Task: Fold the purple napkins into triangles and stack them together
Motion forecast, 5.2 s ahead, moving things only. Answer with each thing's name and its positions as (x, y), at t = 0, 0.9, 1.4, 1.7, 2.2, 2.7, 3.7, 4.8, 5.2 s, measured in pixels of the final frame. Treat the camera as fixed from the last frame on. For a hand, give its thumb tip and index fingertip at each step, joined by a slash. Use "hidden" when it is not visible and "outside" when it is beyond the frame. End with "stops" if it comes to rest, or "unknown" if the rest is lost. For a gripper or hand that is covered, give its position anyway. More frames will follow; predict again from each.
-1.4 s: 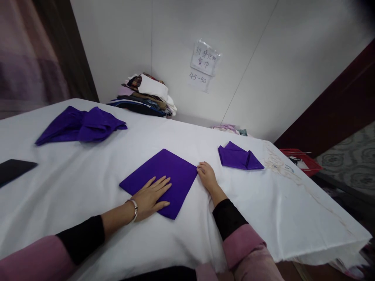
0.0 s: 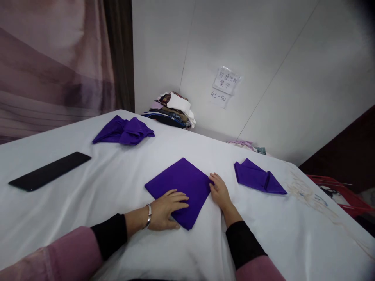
purple cloth napkin: (181, 188) (185, 192) (181, 191) (182, 192) (182, 188) (181, 185) (180, 183) stops
left hand: (182, 232)/(191, 207) (175, 188)/(172, 173) (173, 189)/(172, 179) (169, 190)/(171, 184) (169, 188)/(172, 182) (177, 221)/(186, 207) (178, 204)/(182, 205) unknown
right hand: (211, 185)/(207, 177) (183, 177)/(184, 166) (176, 165)/(176, 158) (173, 167)/(176, 157) (188, 178)/(188, 168) (205, 201)/(199, 192) (194, 208)/(190, 208) (189, 177)/(188, 174) (192, 178)/(189, 176)

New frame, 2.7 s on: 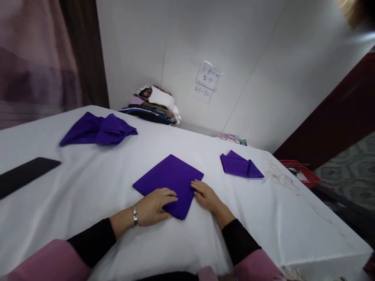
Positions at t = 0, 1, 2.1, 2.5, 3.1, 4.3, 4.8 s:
left hand: (170, 215)/(178, 201) (170, 199)/(173, 200) unknown
right hand: (195, 193)/(189, 186) (186, 201)/(181, 202) (179, 173)/(177, 170) (181, 174)/(179, 172) (180, 167)/(179, 168) (179, 167)/(176, 163) (179, 166)/(176, 164)

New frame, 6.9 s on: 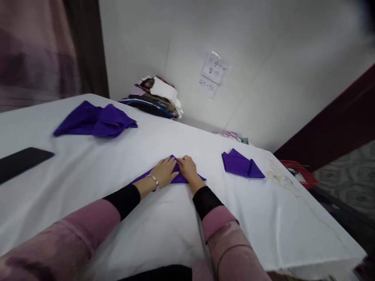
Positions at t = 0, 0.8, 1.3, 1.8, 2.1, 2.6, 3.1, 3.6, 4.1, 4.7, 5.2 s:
purple cloth napkin: (174, 173) (175, 170) (174, 170) (174, 170) (174, 170) (175, 170) (174, 171) (171, 171) (170, 173) (167, 174) (166, 175)
left hand: (177, 172)/(177, 162) (177, 173)/(174, 162) (177, 173)/(175, 163) (176, 173)/(175, 163) (175, 173)/(174, 163) (176, 173)/(174, 162) (176, 173)/(174, 163) (174, 175)/(177, 163) (171, 174)/(171, 161) (130, 184)/(130, 172) (133, 187)/(132, 187)
right hand: (178, 162)/(176, 161) (200, 178)/(201, 176) (202, 178)/(203, 181) (208, 178)/(206, 178) (176, 186)/(179, 169) (183, 187)/(187, 171) (198, 186)/(202, 174) (162, 174)/(166, 159) (166, 168)/(169, 159) (165, 171)/(169, 161) unknown

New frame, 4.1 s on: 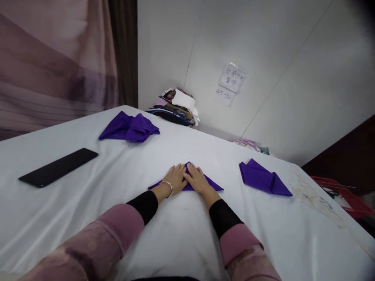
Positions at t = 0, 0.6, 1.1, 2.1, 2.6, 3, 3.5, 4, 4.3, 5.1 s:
left hand: (188, 180)/(188, 167) (152, 186)/(152, 174) (154, 189)/(153, 188) (189, 186)/(185, 170) (197, 180)/(193, 165) (196, 182)/(191, 168) (197, 183)/(191, 168) (197, 183)/(191, 168) (197, 184)/(191, 169) (193, 167)/(193, 165)

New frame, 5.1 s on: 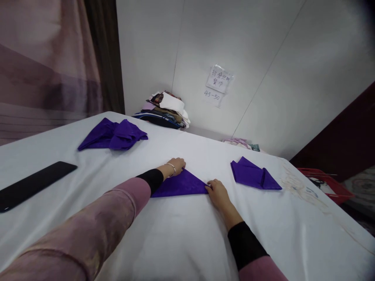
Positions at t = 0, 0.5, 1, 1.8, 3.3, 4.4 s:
purple cloth napkin: (179, 184) (180, 184) (182, 197) (174, 201) (176, 187) (176, 186)
left hand: (184, 171)/(184, 169) (186, 171)/(186, 168) (170, 180)/(172, 173) (153, 188)/(159, 179) (156, 191)/(159, 187) (156, 191)/(159, 186)
right hand: (207, 186)/(206, 184) (208, 186)/(208, 187) (197, 165)/(196, 161) (189, 225)/(178, 218) (187, 174)/(186, 173) (186, 169)/(188, 170)

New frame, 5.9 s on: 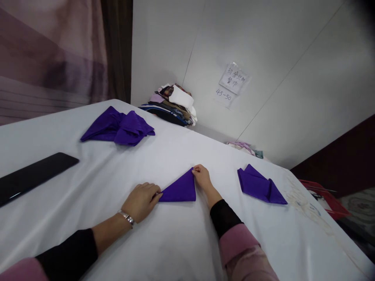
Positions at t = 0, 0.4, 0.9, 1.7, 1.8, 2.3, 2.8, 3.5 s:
left hand: (162, 193)/(160, 196) (161, 193)/(160, 197) (161, 193)/(160, 196) (160, 190)/(170, 182) (172, 188)/(182, 178) (189, 204)/(190, 184) (190, 204)/(190, 184) unknown
right hand: (193, 171)/(193, 169) (193, 170)/(191, 170) (191, 167)/(191, 169) (191, 167)/(190, 170) (191, 167)/(190, 170) (197, 164)/(196, 169) (191, 166)/(191, 171) (193, 166)/(194, 167)

